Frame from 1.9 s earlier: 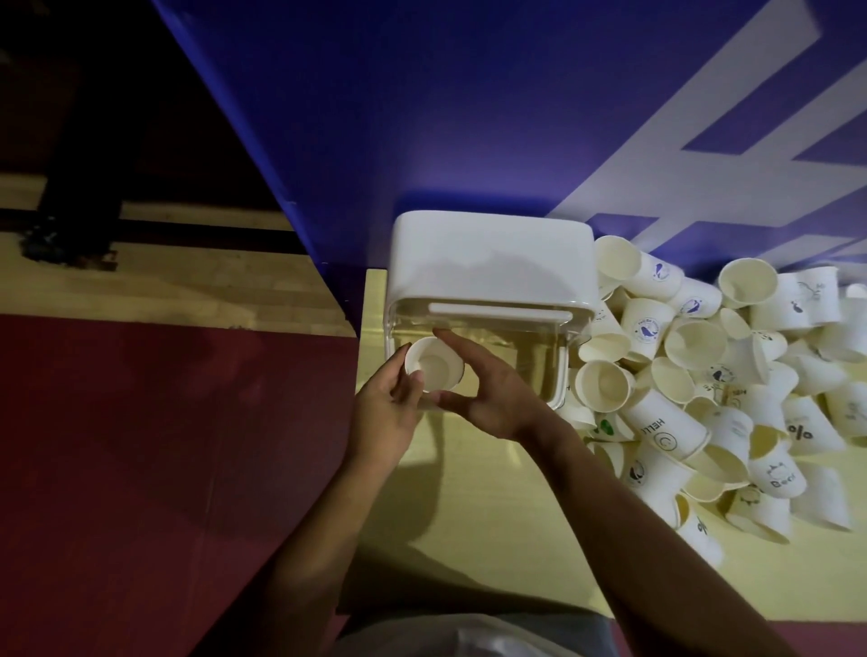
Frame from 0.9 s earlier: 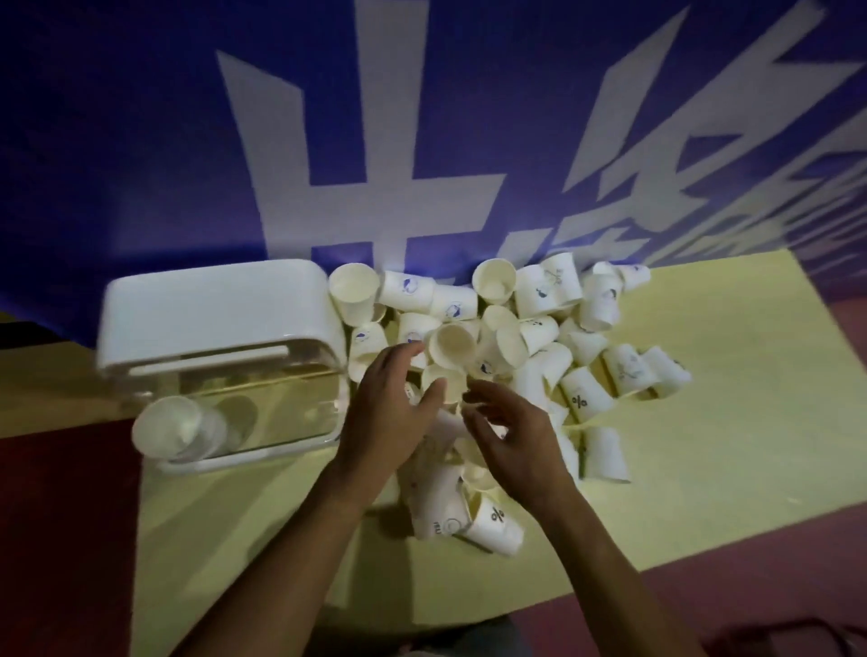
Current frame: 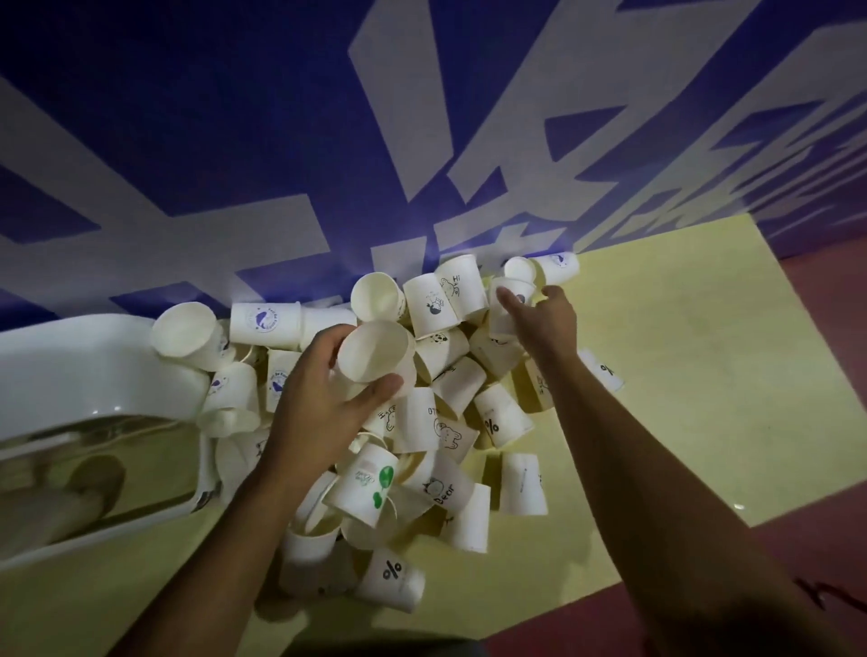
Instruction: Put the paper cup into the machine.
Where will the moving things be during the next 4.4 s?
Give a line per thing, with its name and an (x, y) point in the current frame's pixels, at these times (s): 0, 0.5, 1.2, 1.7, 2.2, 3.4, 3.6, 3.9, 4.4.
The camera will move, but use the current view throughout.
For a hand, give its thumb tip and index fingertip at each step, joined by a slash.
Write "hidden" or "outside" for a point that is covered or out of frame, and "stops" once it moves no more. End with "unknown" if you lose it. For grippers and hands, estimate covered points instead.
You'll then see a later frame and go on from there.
white paper cup: (375, 356) (302, 388) outside outside outside hidden hidden hidden hidden
white printed paper cup: (509, 305) (483, 307) (5, 522) outside outside outside outside (14, 467) hidden
left hand: (400, 379)/(364, 334) (327, 413)/(288, 361) outside outside outside outside outside outside outside
right hand: (500, 286)/(538, 289) (458, 322)/(498, 273) outside outside outside outside outside/(22, 491) outside/(42, 461) outside/(57, 442)

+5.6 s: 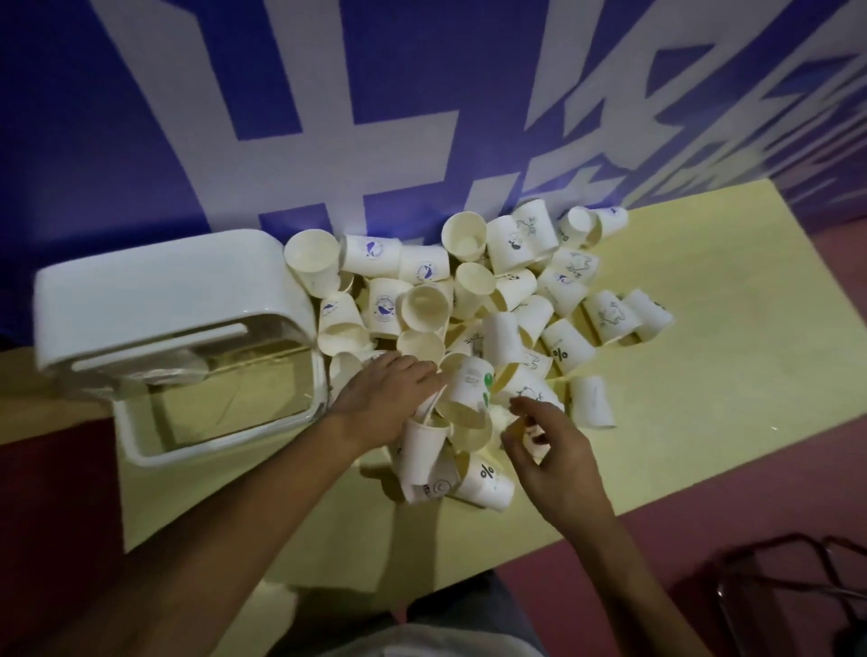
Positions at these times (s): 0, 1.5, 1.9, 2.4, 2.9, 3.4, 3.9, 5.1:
white paper cup with HELLO print: (423, 400) (189, 411) (265, 393) (251, 395) hidden hidden hidden hidden
white paper cup with green leaf print: (467, 383) (311, 400) (317, 394) (260, 393) stops
white paper cup: (425, 309) (425, 309) (425, 309) (425, 309) (425, 309) (425, 309) (425, 309) (427, 330)
left hand: (403, 396)/(449, 365) (222, 430)/(169, 385) (280, 420)/(260, 364) (271, 427)/(245, 371) (241, 399)/(254, 378) (246, 405)/(247, 375) (409, 361)/(385, 318) (457, 338)/(402, 304)
right hand: (507, 438)/(510, 402) (292, 440)/(321, 368) (297, 427)/(331, 362) (247, 421)/(269, 361) (246, 427)/(282, 370) (267, 415)/(275, 359) (421, 416)/(416, 390) (453, 265)/(457, 215)

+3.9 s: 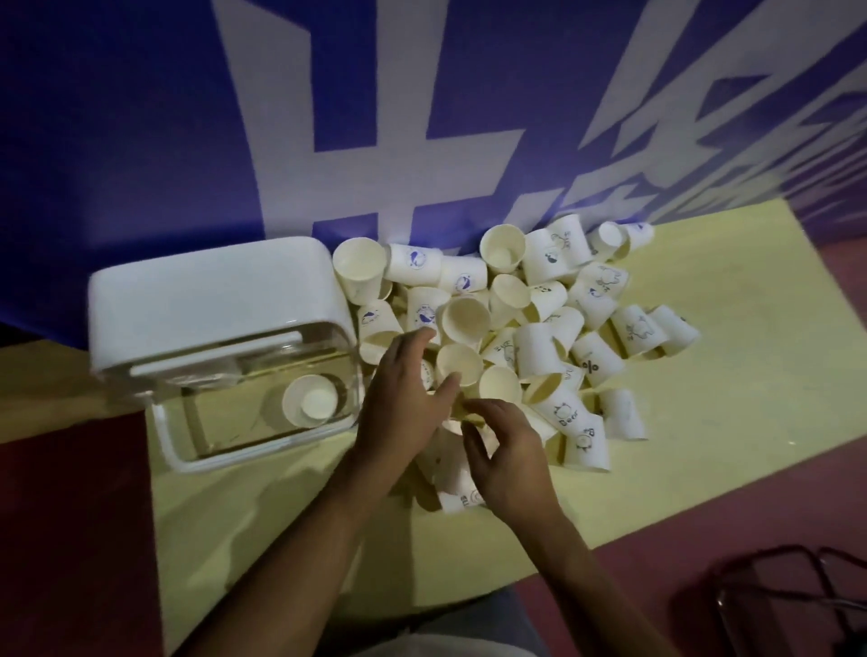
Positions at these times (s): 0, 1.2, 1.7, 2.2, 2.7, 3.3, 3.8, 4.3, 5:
white paper cup: (465, 321) (466, 346) (387, 382) (229, 460) (192, 474) (296, 398) (314, 397) (316, 399) (308, 402)
white paper cup: (503, 248) (492, 253) (485, 305) (322, 400) (301, 400) hidden hidden hidden hidden
left hand: (458, 373)/(433, 330) (503, 351)/(449, 316) (424, 390)/(370, 351) (251, 478)/(198, 438) (202, 492)/(154, 451) (306, 419)/(269, 368) (320, 418)/(293, 369) (343, 429)/(287, 376) (553, 305)/(554, 253)
right hand: (467, 427)/(462, 402) (488, 277)/(493, 228) (468, 328)/(498, 270) (298, 438)/(334, 366) (282, 434)/(307, 374) (308, 411)/(312, 375) (318, 413)/(319, 376) (348, 404)/(346, 374) (619, 372)/(608, 358)

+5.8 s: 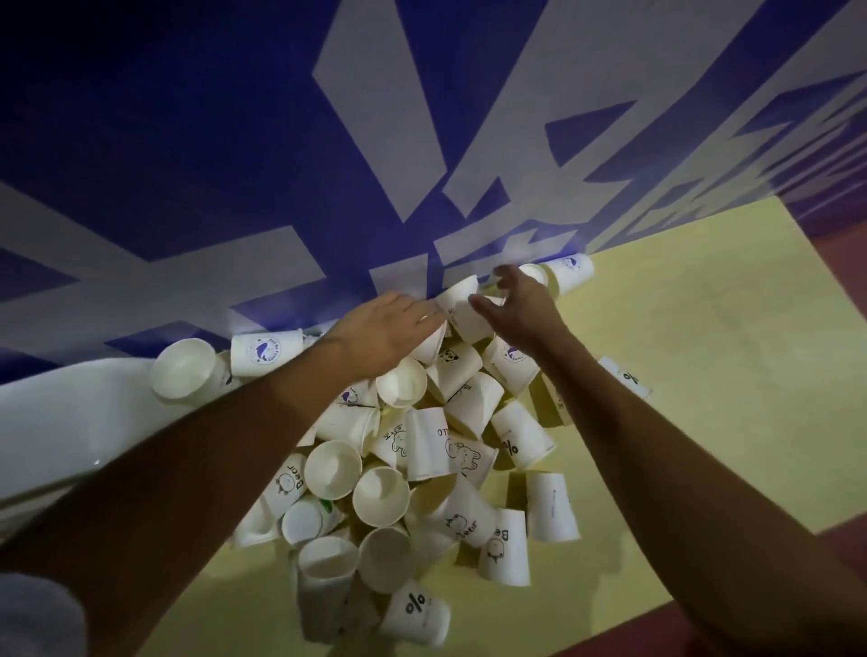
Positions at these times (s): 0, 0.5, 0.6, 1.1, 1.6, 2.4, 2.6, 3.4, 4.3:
white paper cup with small dark logo: (428, 339) (412, 330) (392, 318) (140, 551) outside outside (1, 629) (119, 544) (141, 536)
white paper cup with line drawing: (465, 309) (473, 300) (477, 313) (315, 465) (133, 559) (156, 527) (156, 527) hidden hidden
left hand: (394, 336)/(439, 309) (395, 357)/(409, 296) (399, 356)/(381, 288) (190, 598)/(119, 507) outside outside outside (139, 570)/(92, 506) (159, 575)/(109, 511)
right hand: (469, 294)/(489, 270) (452, 317)/(486, 274) (458, 336)/(493, 284) (276, 526)/(320, 433) (94, 620)/(105, 538) (110, 581)/(144, 503) (107, 584)/(145, 503) (112, 549)/(118, 507) (158, 533)/(147, 487)

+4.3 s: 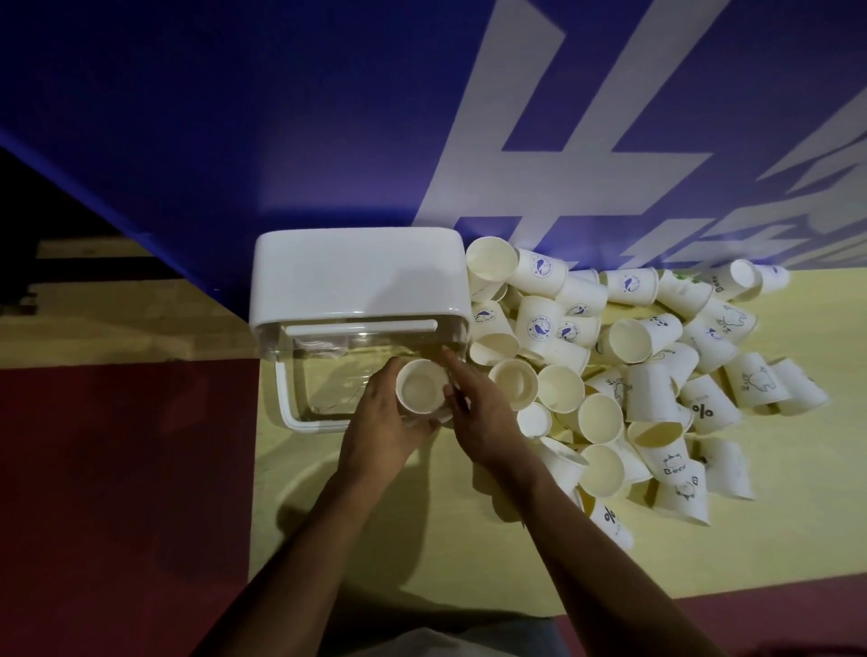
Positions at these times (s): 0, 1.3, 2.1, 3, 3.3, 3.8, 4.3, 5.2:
white paper cup: (626, 341) (658, 320) (640, 333) (358, 429) (321, 439) (328, 425) (420, 394) (423, 386)
white paper cup with Beer print: (733, 279) (733, 279) (779, 323) (475, 386) (427, 385) (421, 387) hidden hidden
left hand: (444, 419)/(406, 359) (678, 341)/(661, 286) (677, 359)/(636, 298) (386, 458)/(348, 394) (346, 470)/(315, 407) (351, 456)/(318, 395) (435, 422)/(403, 359) (442, 414)/(410, 356)
right hand: (449, 386)/(444, 347) (761, 307)/(775, 297) (809, 332)/(779, 325) (451, 427)/(479, 371) (404, 412)/(430, 369) (404, 407)/(430, 364) (444, 399)/(441, 370) (439, 392)/(440, 356)

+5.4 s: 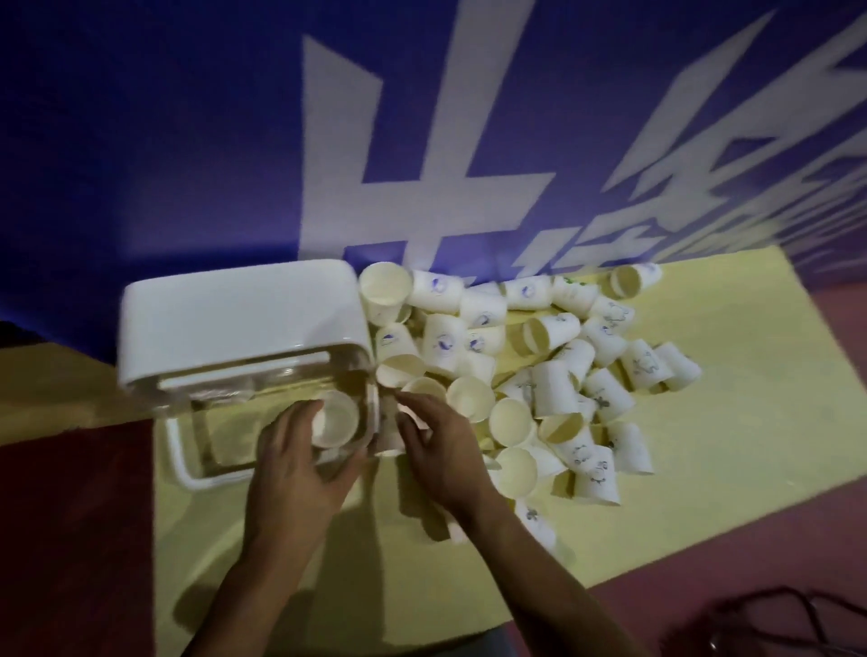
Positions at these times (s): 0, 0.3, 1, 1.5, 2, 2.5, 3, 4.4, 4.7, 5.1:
white paper cup with bear drawing: (645, 364) (645, 364) (644, 370) (657, 359) (592, 362) (347, 464) (234, 503) (319, 416) stops
white paper cup with percent sign: (677, 366) (677, 366) (677, 366) (671, 365) (687, 359) (436, 414) (312, 419) hidden hidden hidden
left hand: (364, 446)/(323, 408) (514, 398)/(490, 357) (643, 372)/(661, 359) (655, 369)/(673, 334) (612, 399)/(597, 333) (369, 507)/(327, 437) (257, 545)/(206, 483) (337, 438)/(294, 386) (340, 437)/(301, 387) (343, 435)/(301, 393)
right hand: (402, 414)/(395, 390) (553, 391)/(544, 375) (705, 392)/(706, 381) (659, 390)/(687, 363) (673, 373)/(712, 343) (421, 445)/(456, 378) (293, 451)/(315, 381) (340, 416)/(341, 384) (333, 421)/(339, 385) (338, 414)/(342, 381)

